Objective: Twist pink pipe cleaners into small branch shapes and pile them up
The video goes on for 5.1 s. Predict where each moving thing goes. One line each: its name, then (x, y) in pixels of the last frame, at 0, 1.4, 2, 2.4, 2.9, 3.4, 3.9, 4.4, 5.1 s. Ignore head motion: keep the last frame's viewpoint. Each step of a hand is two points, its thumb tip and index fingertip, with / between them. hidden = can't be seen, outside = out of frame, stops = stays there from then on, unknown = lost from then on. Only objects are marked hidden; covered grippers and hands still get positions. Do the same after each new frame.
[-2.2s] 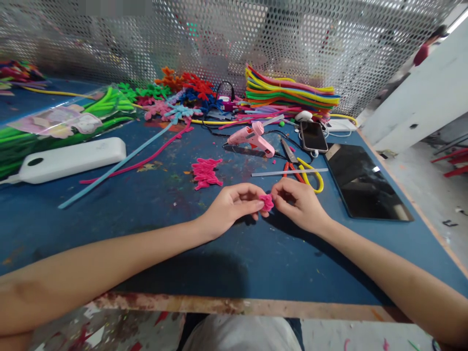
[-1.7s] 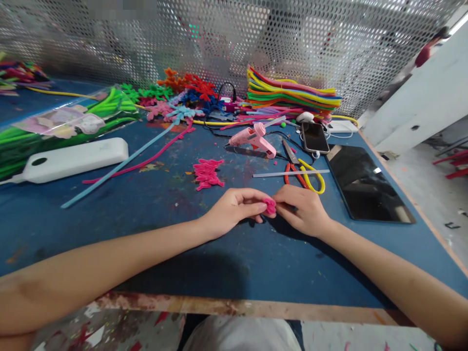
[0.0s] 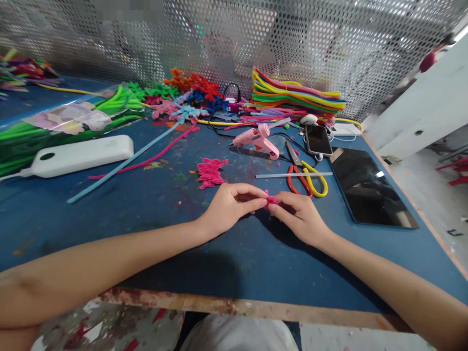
small twisted pink pipe cleaner piece: (271, 200) (267, 184) (265, 180) hidden hidden hidden hidden hidden hidden
bundle of multicolored pipe cleaners: (297, 97) (297, 97) (297, 97) (297, 97) (297, 97) (297, 97) (297, 97) (300, 89) outside
left hand: (269, 203)/(268, 200) (236, 157)/(272, 170) (231, 154)/(269, 167) (266, 289)/(246, 270) (265, 274)/(280, 284) (228, 88)/(230, 60) (258, 74)/(257, 75) (282, 95)/(283, 89) (363, 131)/(363, 92)
right hand: (270, 207)/(269, 214) (301, 174)/(288, 190) (297, 175)/(288, 191) (287, 182)/(281, 199) (276, 192)/(274, 208) (272, 192)/(271, 212) (268, 197)/(271, 214) (271, 200)/(279, 214) outside/(405, 26)

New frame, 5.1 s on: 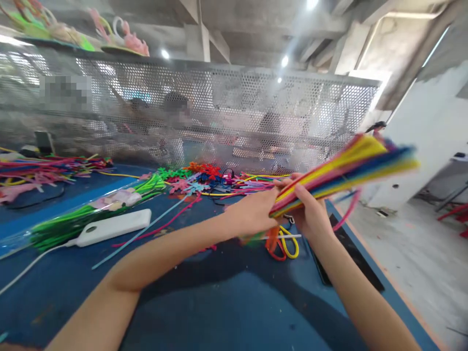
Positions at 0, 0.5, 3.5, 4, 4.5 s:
bundle of multicolored pipe cleaners: (322, 183) (265, 182) (278, 196) (277, 197) (296, 179)
long pink pipe cleaner: (350, 210) hidden (297, 243) stops
left hand: (285, 221)/(286, 198) (254, 197)/(248, 163) (267, 214)/(264, 207) (267, 210)/(268, 209) (150, 142)/(158, 136)
right hand: (295, 186)/(288, 181) (276, 197)/(270, 182) unknown

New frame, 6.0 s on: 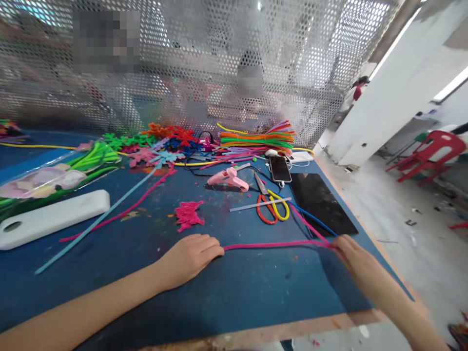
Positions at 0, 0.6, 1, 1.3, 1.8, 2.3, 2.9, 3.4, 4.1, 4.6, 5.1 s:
long pink pipe cleaner: (278, 245) (332, 239) (382, 235) (210, 244) (203, 244) (217, 245) (215, 245) (214, 245) (200, 243) (208, 249) (208, 249)
long pink pipe cleaner: (322, 237) (320, 232) (319, 229) (260, 252) (267, 261) (267, 261) (267, 261) (269, 264) (261, 291) (233, 281) (238, 284)
dark blue pipe cleaner: (322, 224) (287, 233) (265, 239) (249, 243) (262, 249) (250, 221) (251, 132) stops
left hand: (216, 254)/(223, 255) (213, 255)/(222, 257) (211, 329)/(220, 331) (223, 328)/(247, 294) (219, 338)/(246, 270) (218, 330)/(244, 266) (214, 329)/(241, 268) (216, 324)/(242, 267) (221, 278)/(233, 273) (218, 229)/(218, 226) (241, 226)/(244, 228)

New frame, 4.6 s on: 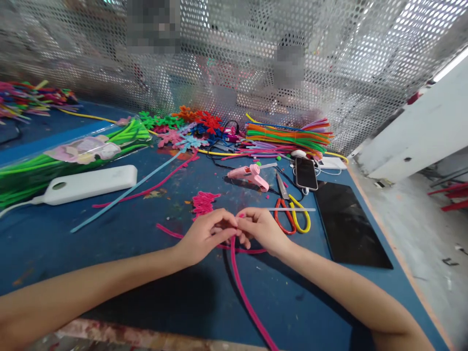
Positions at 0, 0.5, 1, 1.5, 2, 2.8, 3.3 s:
long pink pipe cleaner: (243, 292) (246, 293) (271, 274) (250, 282) (249, 278) (254, 281) (259, 275)
translucent white stick: (282, 210) (281, 209) (280, 219) (278, 219) (280, 220) (279, 225) (275, 224)
pink hot glue gun: (249, 175) (249, 175) (249, 175) (249, 175) (249, 175) (249, 175) (268, 165)
left hand: (235, 230)/(235, 226) (258, 230)/(260, 232) (249, 210)/(247, 197) (254, 220)/(255, 214) (252, 219)/(255, 216) (252, 216)/(254, 213) (247, 211)/(255, 211)
right hand: (234, 218)/(236, 225) (267, 215)/(261, 208) (266, 218)/(256, 208) (260, 220)/(254, 214) (260, 221)/(251, 215) (260, 193)/(262, 173) (262, 176)/(264, 180)

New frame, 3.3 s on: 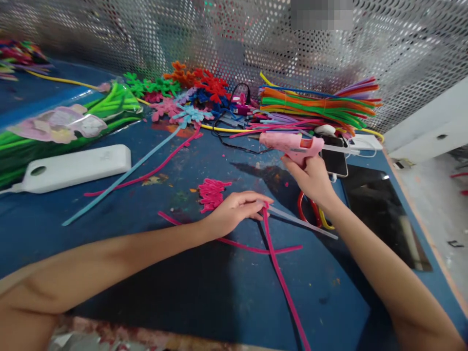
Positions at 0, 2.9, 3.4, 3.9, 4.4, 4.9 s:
long pink pipe cleaner: (282, 279) (262, 277) (261, 277) (258, 282) (266, 286) (317, 289)
translucent white stick: (301, 221) (296, 240) (296, 240) (298, 247) (308, 244) (305, 257)
pink hot glue gun: (294, 145) (319, 233) (318, 233) (322, 152) (266, 165) (266, 165)
left hand: (267, 205)/(275, 204) (264, 205)/(266, 207) (263, 205)/(266, 207) (265, 211)/(269, 212) (265, 211)/(266, 208) (268, 223)/(270, 222)
right hand: (284, 160)/(285, 165) (318, 218)/(316, 217) (319, 218)/(317, 217) (307, 162)/(309, 154) (266, 249)/(256, 243) (285, 248)/(272, 239)

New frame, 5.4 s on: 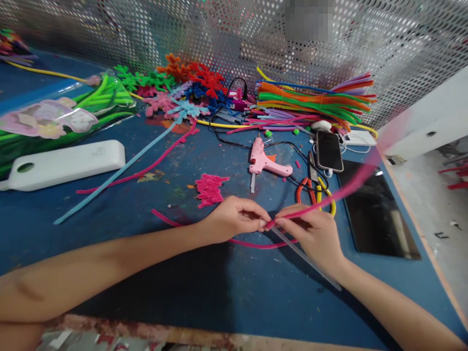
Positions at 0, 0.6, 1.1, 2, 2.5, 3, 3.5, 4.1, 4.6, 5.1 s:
long pink pipe cleaner: (344, 191) (316, 190) (352, 257) (344, 196) (353, 277) (353, 280) (366, 211) (305, 125) (291, 141) (286, 144)
translucent white stick: (306, 257) (309, 259) (311, 261) (304, 234) (309, 231) stops
left hand: (267, 226)/(272, 224) (268, 225)/(271, 222) (267, 218)/(271, 217) (265, 218)/(269, 216) (263, 227)/(269, 220) (264, 225)/(272, 224) (265, 224)/(269, 221) (267, 223)/(266, 216) stops
right hand: (279, 222)/(276, 222) (278, 219)/(275, 217) (284, 235)/(278, 229) (273, 233)/(271, 222) (280, 226)/(273, 223) (280, 229)/(272, 225) (280, 226)/(272, 224) stops

